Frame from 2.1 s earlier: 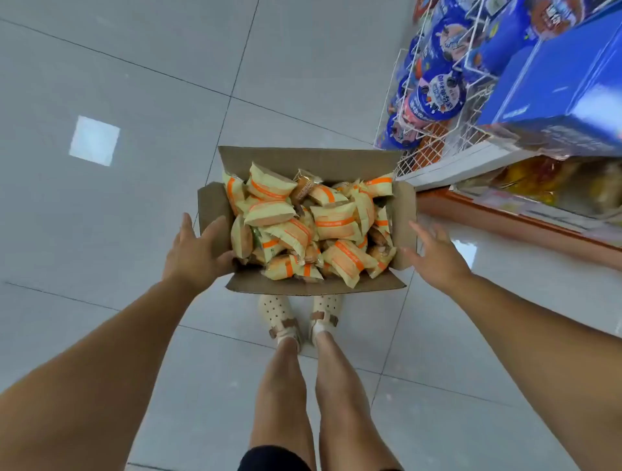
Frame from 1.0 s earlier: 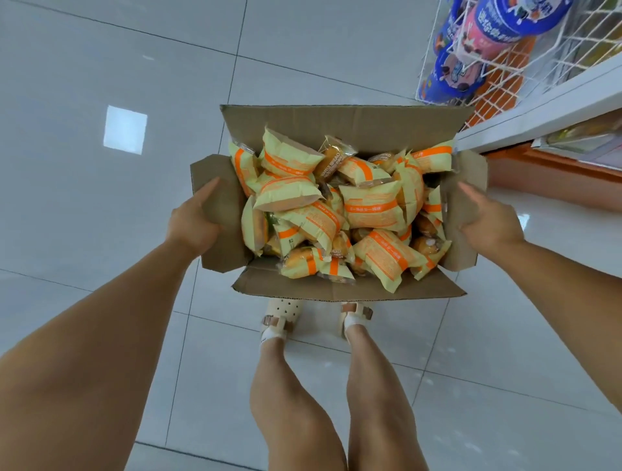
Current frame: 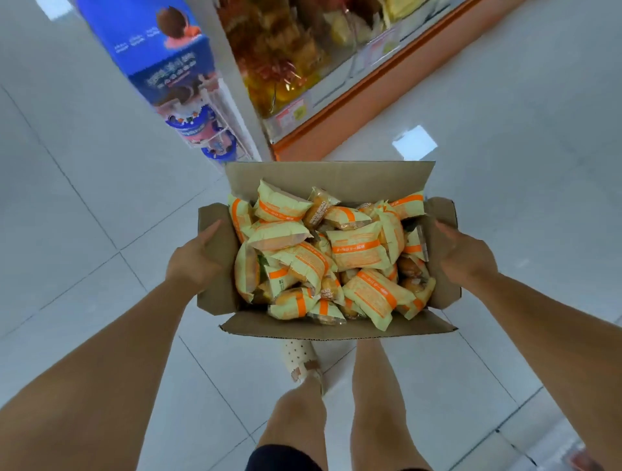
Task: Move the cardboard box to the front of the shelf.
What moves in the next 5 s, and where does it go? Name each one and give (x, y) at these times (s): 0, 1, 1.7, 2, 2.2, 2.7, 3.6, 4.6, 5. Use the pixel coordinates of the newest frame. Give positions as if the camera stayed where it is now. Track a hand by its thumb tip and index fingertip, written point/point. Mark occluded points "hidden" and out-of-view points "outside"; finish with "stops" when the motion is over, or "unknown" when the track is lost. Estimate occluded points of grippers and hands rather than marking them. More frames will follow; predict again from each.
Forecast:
open cardboard box: (328, 251) (585, 174) outside outside outside outside outside outside outside
left hand: (217, 262)/(220, 215) (493, 113)/(514, 71) outside outside outside outside outside outside outside
right hand: (448, 248)/(441, 218) outside outside outside outside outside outside outside outside

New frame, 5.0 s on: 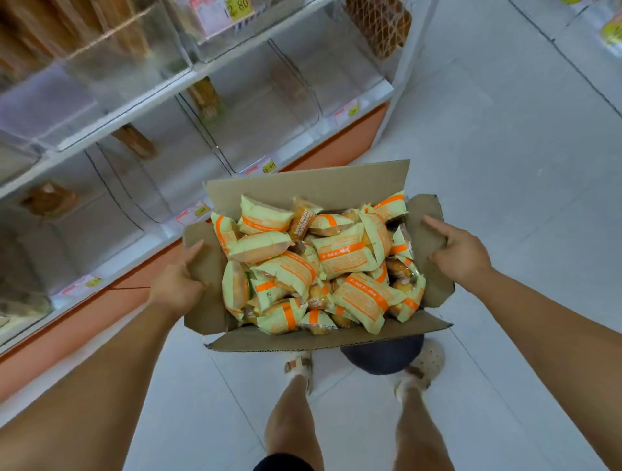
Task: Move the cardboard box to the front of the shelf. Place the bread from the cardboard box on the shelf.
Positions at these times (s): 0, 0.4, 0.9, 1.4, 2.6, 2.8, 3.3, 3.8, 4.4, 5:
open cardboard box: (318, 260) (308, 234) (303, 226) (296, 231) (303, 239) stops
round bread in yellow-orange wrapper: (289, 273) (289, 273) (289, 273) (289, 273) (289, 273) (284, 255) (290, 245) (306, 225) (281, 213) (197, 215)
round bread in yellow-orange wrapper: (260, 247) (260, 247) (260, 247) (260, 247) (266, 242) (255, 250) (254, 264) (261, 234) (237, 225) (153, 237)
left hand: (202, 283)/(202, 240) (214, 289)/(201, 255) (232, 280)/(218, 255) (236, 280)/(222, 260) (277, 245)/(266, 228) (267, 247)/(259, 238) (257, 253)/(249, 246) (257, 222)/(257, 214) (252, 236)/(235, 217) (165, 231)/(125, 231)
right hand: (441, 248)/(424, 212) (404, 187)/(378, 163) (372, 182)/(351, 167) (364, 187)/(341, 171) (292, 250)/(280, 241) (286, 266)/(265, 246) (299, 253)/(279, 236) (319, 228)/(300, 224) (290, 222)/(272, 210) (193, 239)/(177, 212)

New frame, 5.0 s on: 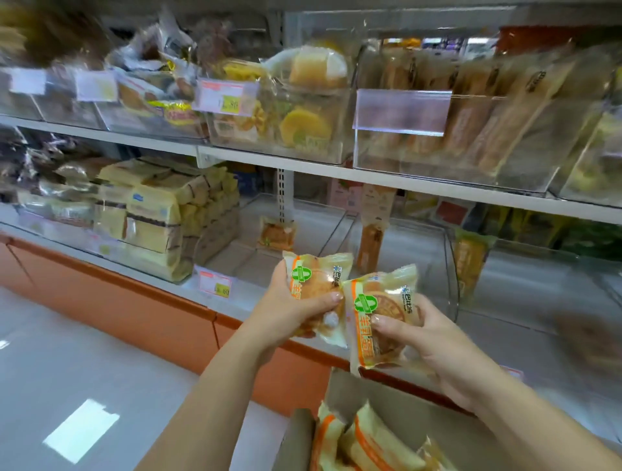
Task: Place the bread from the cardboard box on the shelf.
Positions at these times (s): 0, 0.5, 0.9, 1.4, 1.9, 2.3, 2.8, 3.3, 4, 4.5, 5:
round bread in yellow-orange wrapper: (384, 319) (273, 233) (269, 248) (266, 246) (267, 241) stops
round bread in yellow-orange wrapper: (317, 293) (200, 264) (193, 263) (198, 259) (213, 248) (251, 248) (254, 261) (254, 254) stops
round bread in yellow-orange wrapper: (379, 442) (379, 442) (379, 442) (379, 442) (379, 442) (379, 442) (379, 442) (379, 442) (377, 446) (409, 445) (448, 441)
round bread in yellow-orange wrapper: hidden hidden hidden hidden hidden hidden hidden hidden outside outside (373, 457)
left hand: (338, 295)/(307, 264) (216, 250)/(150, 237) (201, 250)/(152, 236) (209, 246)/(160, 232) (211, 237)/(175, 227) (220, 258)/(173, 229) (230, 267)/(190, 238) (234, 272)/(194, 241) outside/(361, 453) outside/(371, 461) (388, 462)/(381, 431)
right hand: (367, 322)/(369, 294) (261, 240)/(278, 219) (252, 251)/(269, 229) (256, 241)/(274, 225) (219, 255)/(225, 233) (249, 252)/(260, 230) (260, 257)/(265, 242) (254, 244)/(265, 217) outside/(398, 432) outside/(419, 442) outside/(457, 429)

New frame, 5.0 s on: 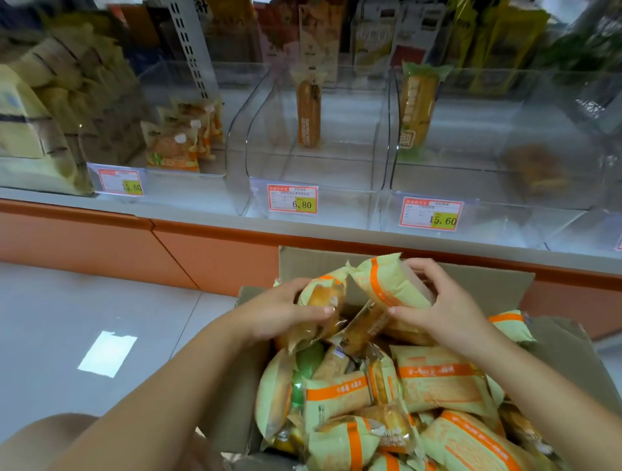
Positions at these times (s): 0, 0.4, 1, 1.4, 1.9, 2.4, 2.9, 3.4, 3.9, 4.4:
round bread in yellow-orange wrapper: (391, 282) (355, 305) (354, 321) (341, 328) (184, 145) (154, 161) (148, 160) (157, 161) stops
round bread in yellow-orange wrapper: (316, 309) (310, 316) (301, 304) (285, 287) (69, 191) (73, 199) (71, 190) (91, 158) (185, 78) (226, 114)
left hand: (333, 310)/(330, 288) (328, 294)/(335, 298) (326, 338)/(312, 292) (299, 314)/(284, 270) (103, 219)/(83, 184) (90, 224)/(89, 191) (92, 214)/(84, 182) (108, 174)/(98, 140) (103, 140)/(49, 116) (126, 153)/(62, 122)
right hand: (386, 310)/(396, 268) (370, 341)/(356, 298) (360, 327)/(368, 265) (342, 341)/(339, 302) (181, 163)/(185, 117) (146, 171)/(151, 146) (137, 158)/(151, 138) (114, 153)/(112, 129) (195, 93)/(205, 56) (239, 123)/(248, 112)

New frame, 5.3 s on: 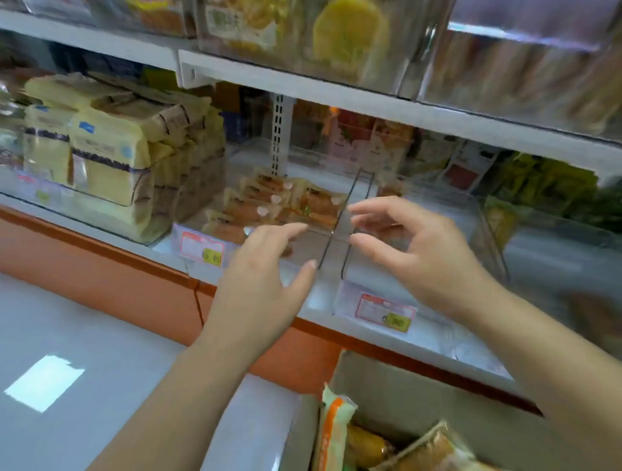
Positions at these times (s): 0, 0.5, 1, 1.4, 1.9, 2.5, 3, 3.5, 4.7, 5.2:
round bread in yellow-orange wrapper: outside outside outside outside outside outside (420, 453) (370, 351) (213, 233) (219, 236)
round bread in yellow-orange wrapper: outside outside outside outside outside outside outside outside (304, 215) (303, 216)
left hand: (312, 261)/(309, 221) outside outside outside outside outside/(439, 439) (422, 442)/(409, 431) (364, 324)/(343, 312) (230, 231)/(226, 215) (236, 232)/(231, 218)
right hand: (350, 240)/(342, 214) outside/(486, 462) outside outside outside outside outside outside/(430, 407) (306, 225)/(310, 206) (297, 210)/(298, 183)

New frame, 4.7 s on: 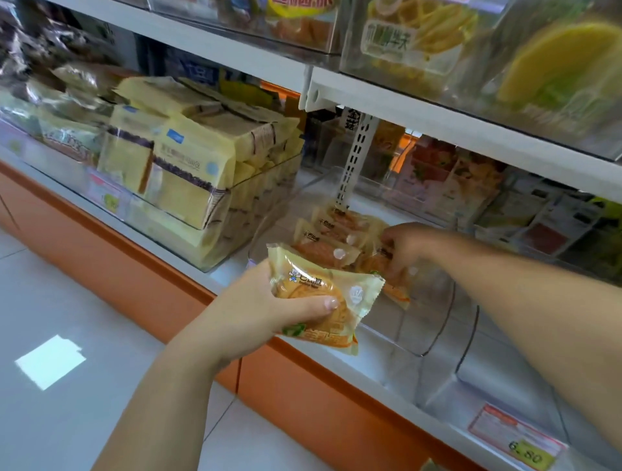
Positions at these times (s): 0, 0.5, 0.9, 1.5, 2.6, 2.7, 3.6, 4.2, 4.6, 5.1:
round bread in yellow-orange wrapper: (321, 299) (329, 306) (347, 299) (383, 276) (380, 297) stops
round bread in yellow-orange wrapper: (387, 267) (389, 269) hidden hidden (399, 275) stops
left hand: (339, 299)/(327, 271) (351, 304)/(335, 277) (374, 298)/(354, 267) (303, 271)/(246, 223) outside/(443, 398) outside outside outside outside outside
right hand: (384, 277)/(389, 255) (381, 261)/(382, 228) (345, 336)/(321, 261) (376, 289)/(390, 267) outside/(551, 466) outside outside outside outside outside

